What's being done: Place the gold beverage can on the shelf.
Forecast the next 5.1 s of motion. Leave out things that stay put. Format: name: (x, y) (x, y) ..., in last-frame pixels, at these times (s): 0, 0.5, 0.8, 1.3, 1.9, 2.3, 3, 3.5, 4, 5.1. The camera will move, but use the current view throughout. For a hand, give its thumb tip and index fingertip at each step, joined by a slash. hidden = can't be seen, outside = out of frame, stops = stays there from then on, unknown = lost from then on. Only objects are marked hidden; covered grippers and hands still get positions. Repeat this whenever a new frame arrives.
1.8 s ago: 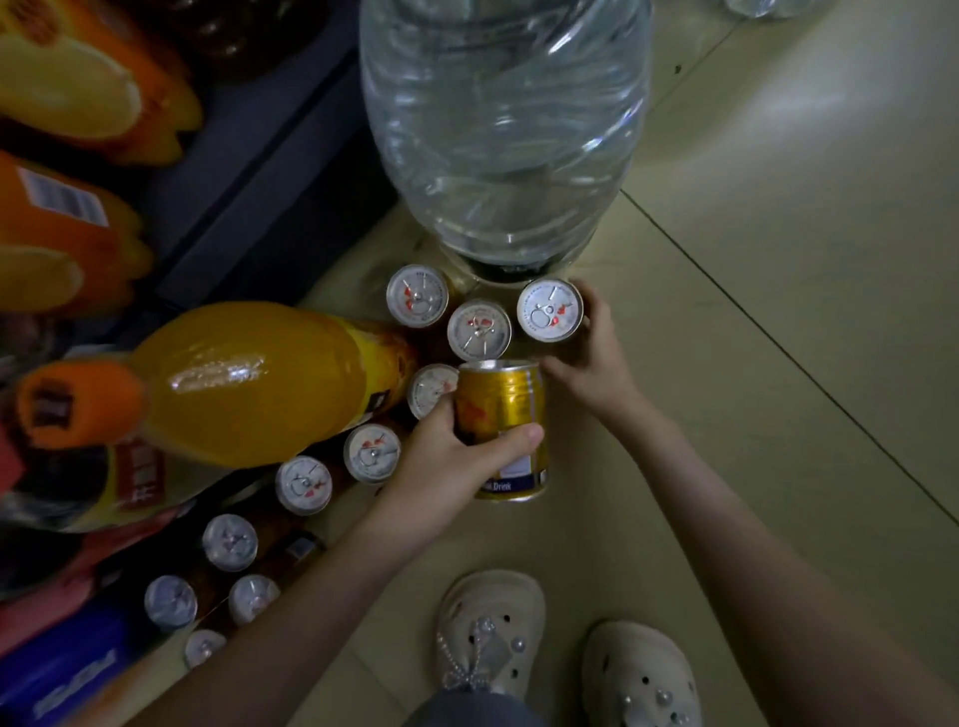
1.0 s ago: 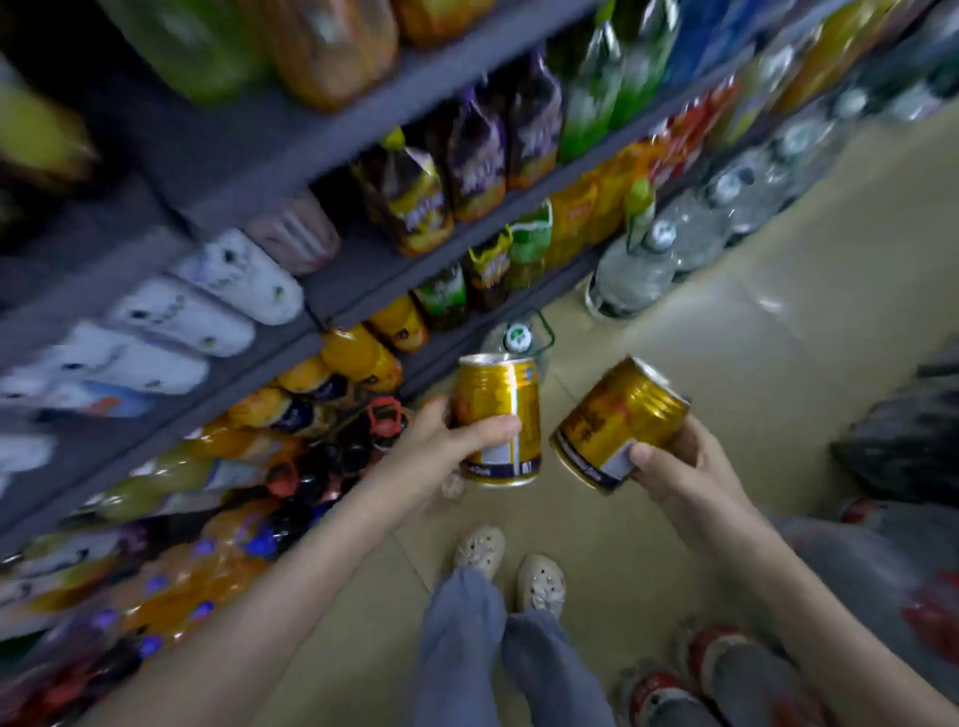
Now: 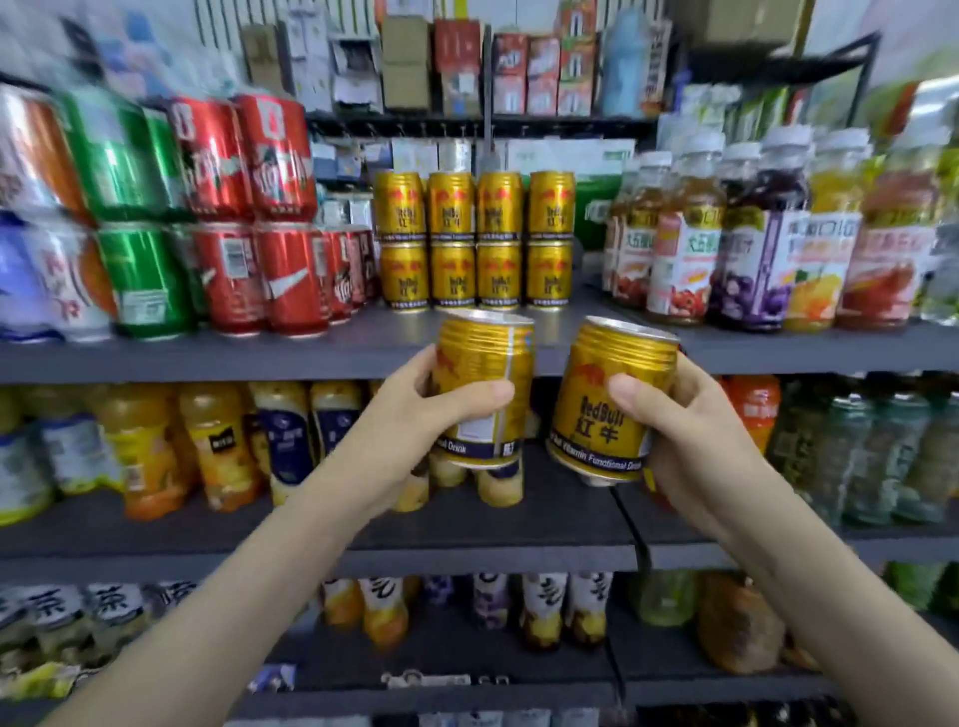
gold Red Bull can: (482, 387) (405, 287) (425, 289) (455, 292) (510, 298) (498, 296) (575, 199) (566, 209) (568, 210) hidden
gold Red Bull can: (611, 399) (558, 288) (557, 286) (565, 286) (562, 273) stops
left hand: (519, 400)/(505, 352) (439, 285)/(421, 262) (457, 283)/(444, 264) (486, 288)/(468, 269) (526, 306)/(505, 274) (487, 296)/(474, 277) (496, 319)/(483, 302) (486, 324)/(482, 327) (486, 323)/(481, 321) outside
right hand: (610, 393)/(593, 351) (534, 269)/(551, 254) (554, 280)/(565, 251) (556, 288)/(581, 246) (531, 301)/(513, 269) (507, 326)/(512, 285) (543, 219)/(591, 190) (541, 222)/(589, 205) (543, 260)/(598, 209) outside

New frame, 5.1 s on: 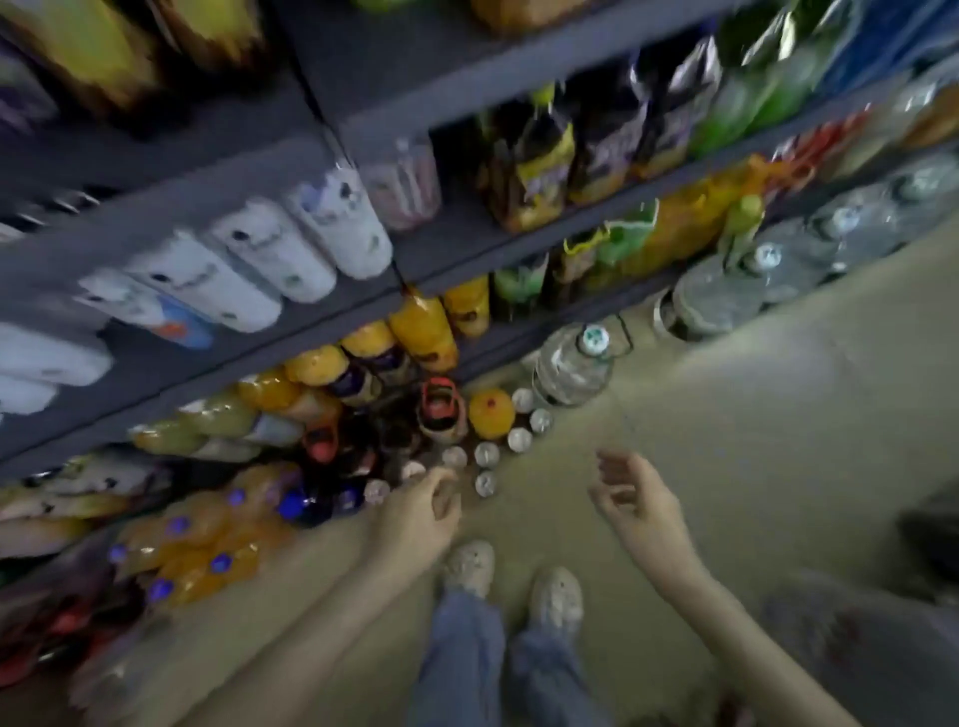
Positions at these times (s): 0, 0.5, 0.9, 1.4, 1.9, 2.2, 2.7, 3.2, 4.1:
gold Red Bull can: (485, 484) (485, 484) (479, 484) (453, 487) (434, 487) (337, 510) hidden hidden hidden
gold Red Bull can: (487, 454) (487, 454) (487, 454) (490, 459) (518, 492) (567, 414) hidden hidden hidden
left hand: (463, 502)/(460, 490) (460, 517)/(461, 498) (480, 520)/(472, 484) (465, 516)/(455, 493) (461, 528)/(443, 498) (453, 529)/(408, 454) unknown
right hand: (594, 498)/(593, 462) (483, 515)/(503, 489) (470, 506)/(487, 483) (475, 473)/(499, 453) (508, 509)/(525, 487) (541, 440)/(564, 388) unknown

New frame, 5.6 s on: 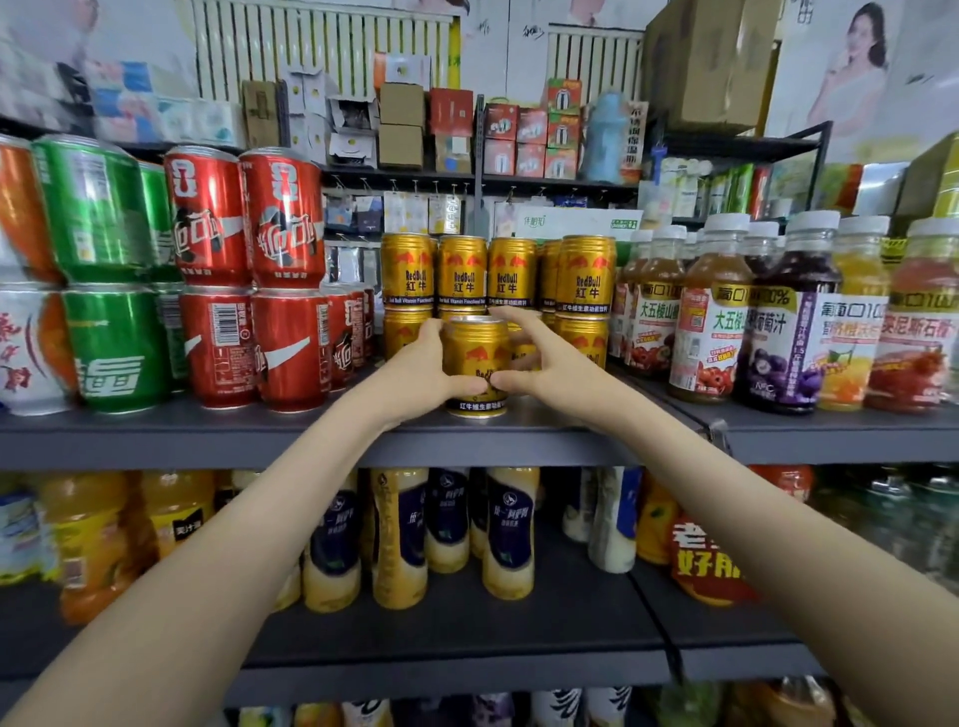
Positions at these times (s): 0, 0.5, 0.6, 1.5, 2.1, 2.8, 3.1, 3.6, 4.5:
gold Red Bull can: (477, 366) (491, 366) (493, 367) (534, 250) (517, 273) stops
left hand: (497, 386)/(460, 328) (467, 373)/(462, 319) (471, 372)/(464, 320) (557, 297)/(522, 240) (538, 320)/(499, 284) (535, 328)/(515, 310) (530, 324)/(487, 290) outside outside
right hand: (487, 374)/(487, 307) (469, 387)/(498, 318) (472, 381)/(502, 314) (530, 266)/(546, 204) (511, 278)/(515, 215) (559, 316)/(599, 222) (563, 340)/(597, 251) outside/(802, 708) outside

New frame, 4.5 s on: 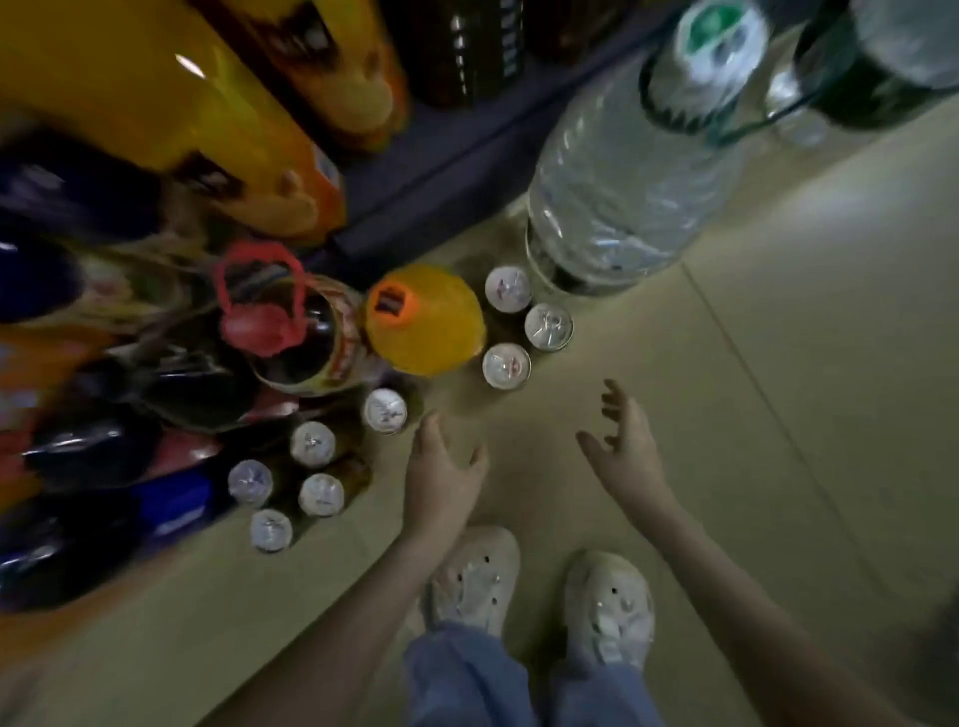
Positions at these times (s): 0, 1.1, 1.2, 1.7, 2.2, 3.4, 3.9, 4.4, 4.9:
gold Red Bull can: (506, 367) (563, 483) (614, 575) hidden hidden hidden hidden hidden hidden
gold Red Bull can: (547, 328) (772, 480) hidden hidden hidden hidden hidden hidden hidden
left hand: (482, 448)/(445, 414) (612, 537)/(557, 472) (696, 696)/(595, 552) unknown
right hand: (577, 438)/(604, 382) (673, 536)/(723, 469) outside/(954, 598) unknown

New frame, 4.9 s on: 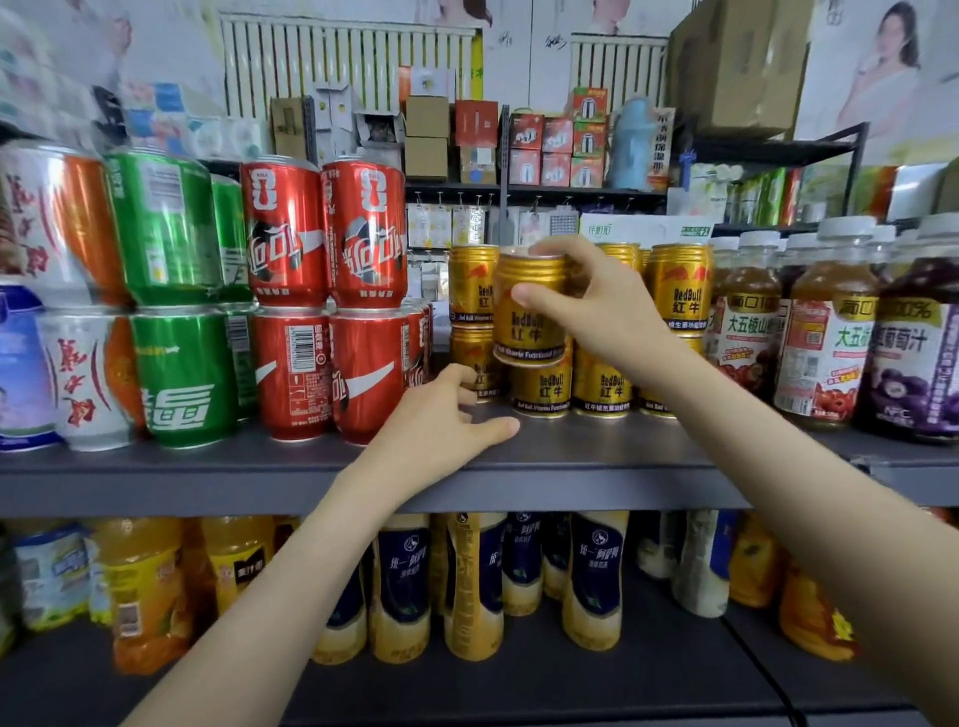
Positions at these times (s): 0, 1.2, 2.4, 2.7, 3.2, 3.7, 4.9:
gold Red Bull can: (530, 307) (545, 287) hidden hidden hidden hidden hidden
left hand: (522, 417)/(483, 365) (582, 293)/(508, 255) outside outside outside outside outside
right hand: (515, 282)/(528, 242) (664, 297)/(725, 222) outside outside outside outside outside

